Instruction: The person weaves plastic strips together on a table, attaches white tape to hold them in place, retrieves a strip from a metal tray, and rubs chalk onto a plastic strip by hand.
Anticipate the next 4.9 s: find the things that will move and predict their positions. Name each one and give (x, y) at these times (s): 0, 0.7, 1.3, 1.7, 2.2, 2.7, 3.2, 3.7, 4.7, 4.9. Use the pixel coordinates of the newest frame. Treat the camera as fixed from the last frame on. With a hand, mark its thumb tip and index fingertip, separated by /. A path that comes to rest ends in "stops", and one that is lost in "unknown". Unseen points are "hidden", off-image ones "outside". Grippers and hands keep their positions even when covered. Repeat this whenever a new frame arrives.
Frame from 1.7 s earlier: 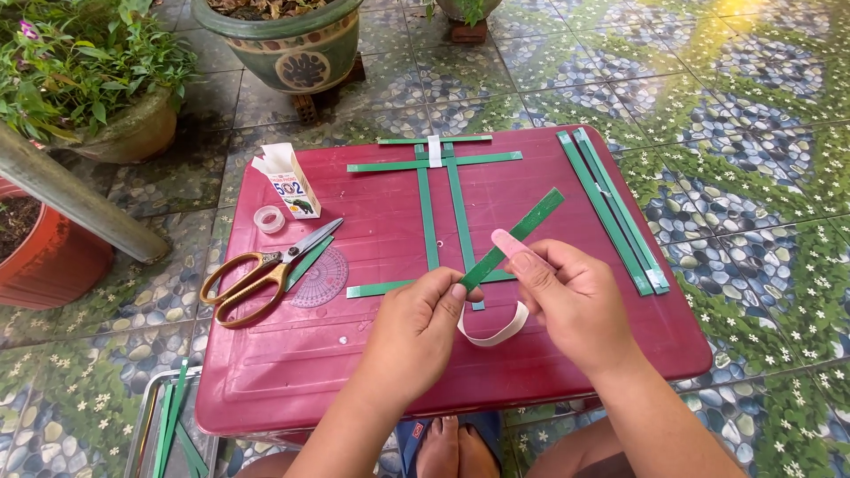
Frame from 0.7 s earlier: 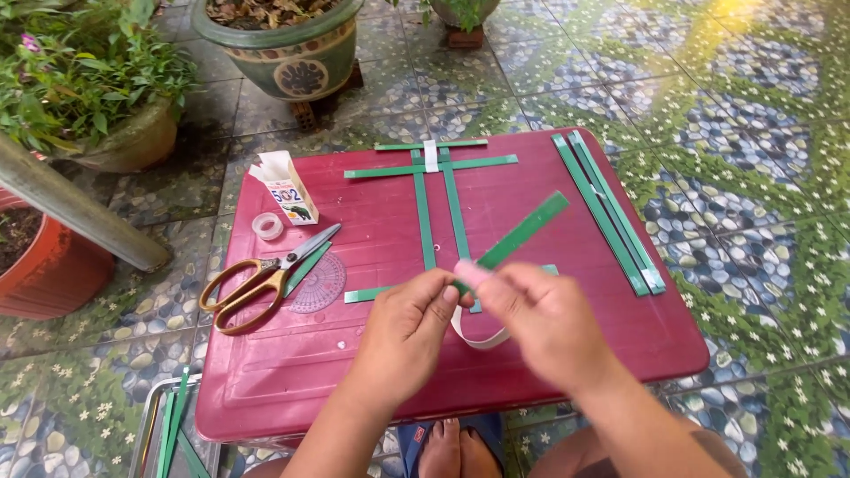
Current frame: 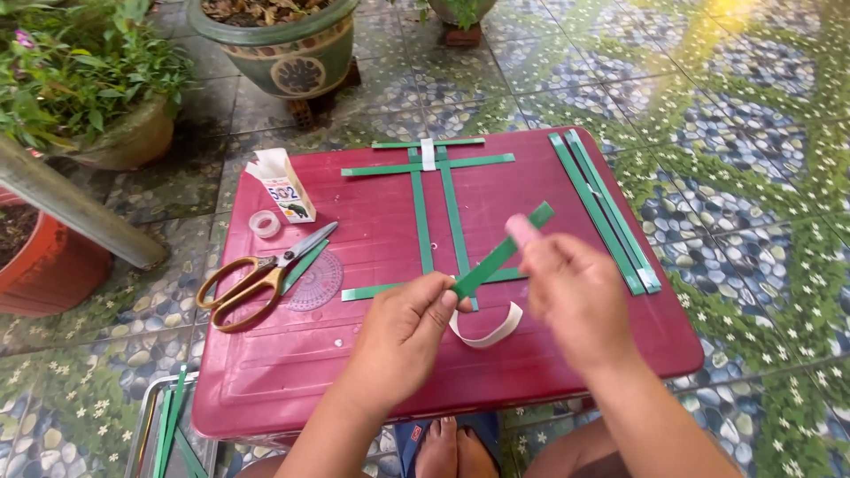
pink chalk-like stick: (526, 236) (478, 273) (485, 264) (532, 232) (502, 248) (472, 281) (536, 232) (523, 234) (522, 241) (493, 254)
right hand: (506, 252)/(519, 294) (499, 259)/(506, 295) (502, 261)/(508, 297) (512, 253)/(511, 288) (510, 255)/(514, 294) (493, 264)/(500, 304) (521, 252)/(521, 291) (514, 255)/(525, 299) (506, 261)/(505, 297) (504, 268)/(489, 283)

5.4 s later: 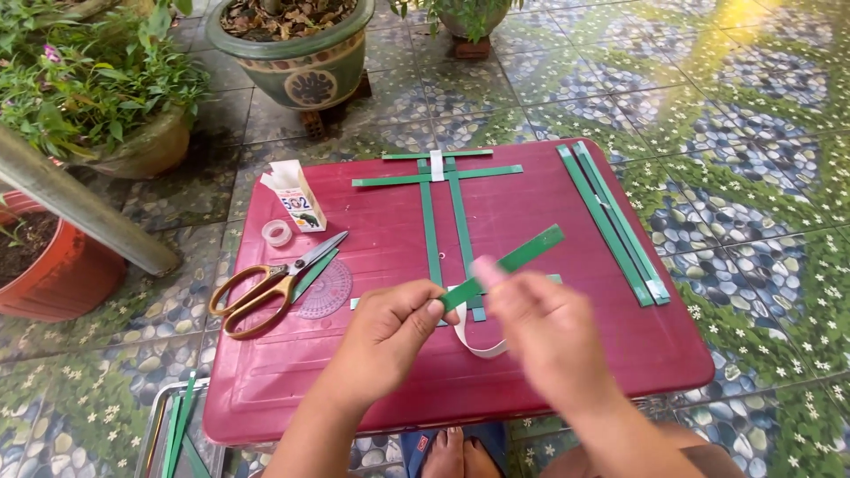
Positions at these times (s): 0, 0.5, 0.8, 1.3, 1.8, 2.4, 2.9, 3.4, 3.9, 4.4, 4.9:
green plastic strip: (489, 276) (491, 279) (486, 279) (496, 275) (491, 276) (482, 263) (480, 261) (474, 254) (478, 263) (484, 272) (494, 274)
pink chalk-like stick: (491, 275) (541, 240) (529, 244) (463, 299) (538, 240) (634, 231) (453, 341) (575, 237) (568, 235) (520, 251) (479, 287)
left hand: (443, 303)/(457, 324) (446, 304)/(459, 324) (446, 303)/(460, 322) (448, 301)/(460, 319) (447, 302)/(462, 321) (434, 293)/(449, 311) (434, 290)/(447, 307) (448, 305)/(433, 317) (441, 298)/(463, 306) (441, 301)/(463, 314) (445, 302)/(460, 321)
right hand: (508, 272)/(506, 308) (519, 262)/(511, 289) (512, 263)/(513, 302) (483, 285)/(480, 319) (519, 262)/(514, 294) (624, 249)/(600, 264) (469, 339)/(467, 295) (579, 251)/(559, 270) (567, 246)/(551, 274) (508, 271)/(510, 303) (488, 285)/(481, 308)

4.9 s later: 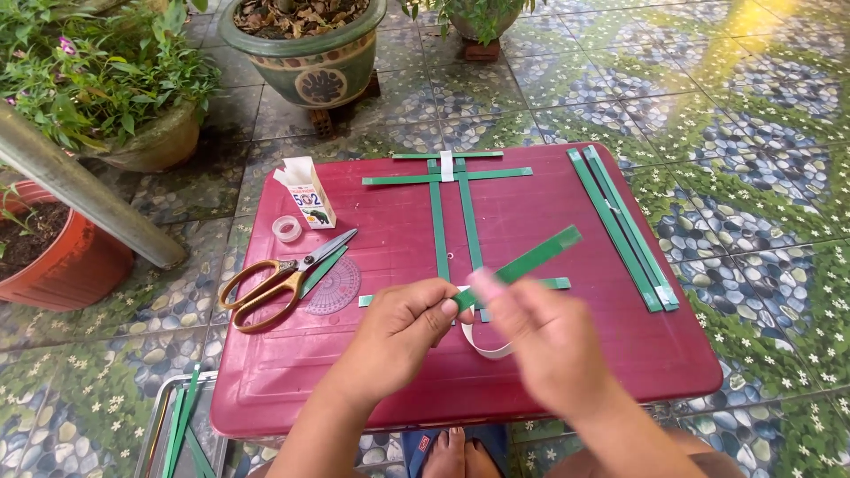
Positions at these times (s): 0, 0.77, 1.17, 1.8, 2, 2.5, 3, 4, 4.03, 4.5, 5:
pink chalk-like stick: (490, 287) (488, 286) (537, 247) (550, 242) (479, 299) (560, 238) (477, 302) (490, 285) (504, 268) (551, 242) (471, 299)
right hand: (500, 285)/(491, 308) (498, 288)/(487, 309) (515, 273)/(500, 277) (529, 264)/(532, 302) (502, 283)/(494, 311) (534, 260)/(530, 296) (495, 293)/(483, 304) (507, 280)/(523, 321) (510, 277)/(529, 319) (531, 264)/(523, 297) (487, 292)/(499, 326)

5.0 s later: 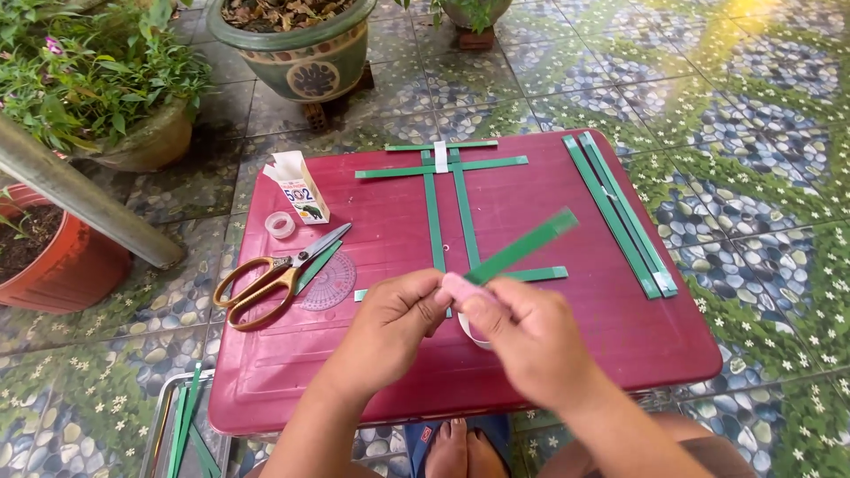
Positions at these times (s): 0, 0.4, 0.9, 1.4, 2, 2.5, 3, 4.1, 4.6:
green plastic strip: (498, 263) (454, 248) (475, 266) (469, 294) (474, 265) (490, 255) (497, 256) (486, 268) (496, 261)
pink chalk-like stick: (465, 291) (551, 231) (502, 267) (497, 285) (528, 250) (459, 295) (488, 265) (555, 224) (483, 277)
left hand: (451, 292)/(459, 315) (426, 286)/(430, 302) (458, 308)/(468, 315) (435, 280)/(439, 257) (429, 300)/(440, 308) (448, 295)/(451, 311) (456, 293)/(470, 307) (445, 294)/(461, 308) (446, 292)/(458, 310)
right hand: (481, 283)/(494, 317) (564, 241)/(543, 263) (510, 276)/(475, 289) (497, 290)/(482, 304) (501, 273)/(511, 297) (460, 300)/(486, 337) (500, 264)/(490, 284) (533, 247)/(531, 285) (506, 266)/(503, 305)

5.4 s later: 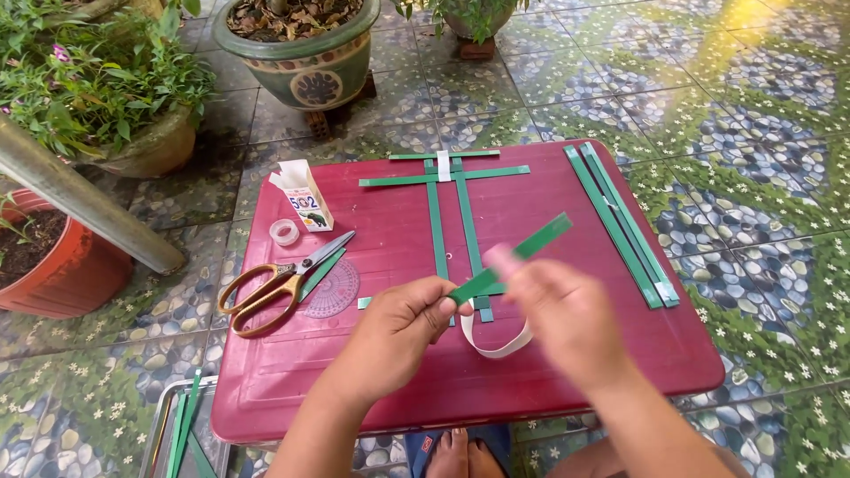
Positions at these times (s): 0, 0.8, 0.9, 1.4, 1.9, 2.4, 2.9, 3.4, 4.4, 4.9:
green plastic strip: (495, 271) (492, 274) (497, 270) (509, 268) (492, 270) (493, 276) (502, 270) (514, 272) (498, 264) (499, 270)
pink chalk-like stick: (505, 264) (535, 247) (510, 265) (472, 296) (540, 241) (554, 239) (491, 281) (471, 301) (475, 289) (493, 277)
right hand: (514, 275)/(498, 290) (520, 258)/(521, 298) (501, 276)/(508, 315) (493, 290)/(484, 310) (536, 260)/(527, 291) (541, 258)/(525, 275) (501, 285)/(504, 321) (485, 295)/(495, 329) (488, 289)/(493, 322) (498, 276)/(493, 305)

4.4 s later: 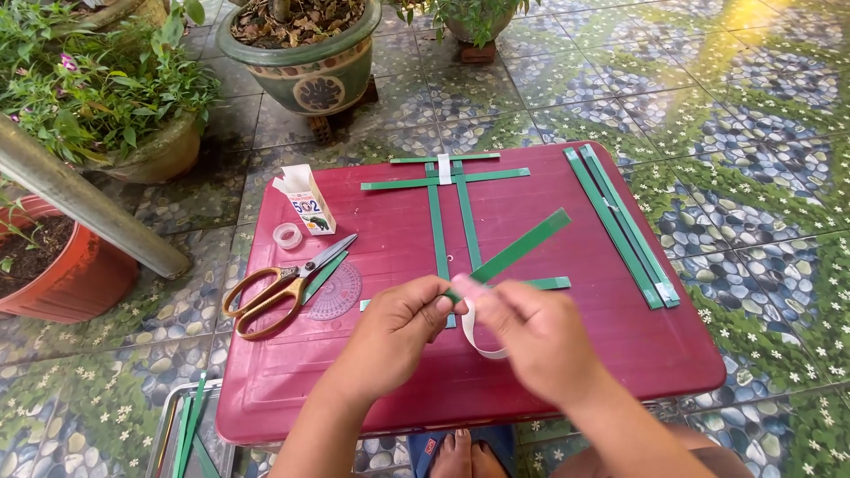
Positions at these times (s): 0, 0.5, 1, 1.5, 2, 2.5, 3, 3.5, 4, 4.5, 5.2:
pink chalk-like stick: (473, 291) (490, 278) (579, 239) (577, 238) (555, 242) (552, 239) (509, 267) (476, 298) (541, 245) (516, 265) (551, 240)
left hand: (454, 301)/(464, 318) (457, 303)/(466, 321) (449, 301)/(466, 311) (456, 310)/(477, 308) (448, 296)/(453, 306) (450, 294)/(461, 307) (446, 292)/(462, 296) (454, 292)/(464, 307) (452, 293)/(465, 304) (453, 294)/(461, 310) (456, 296)/(465, 312)
right hand: (486, 290)/(491, 323) (495, 277)/(491, 306) (586, 238)/(564, 268) (581, 237)/(560, 262) (568, 249)/(551, 279) (530, 252)/(531, 294) (517, 274)/(511, 307) (495, 293)/(496, 322) (525, 269)/(517, 297) (512, 275)/(517, 314) (538, 263)/(526, 287)

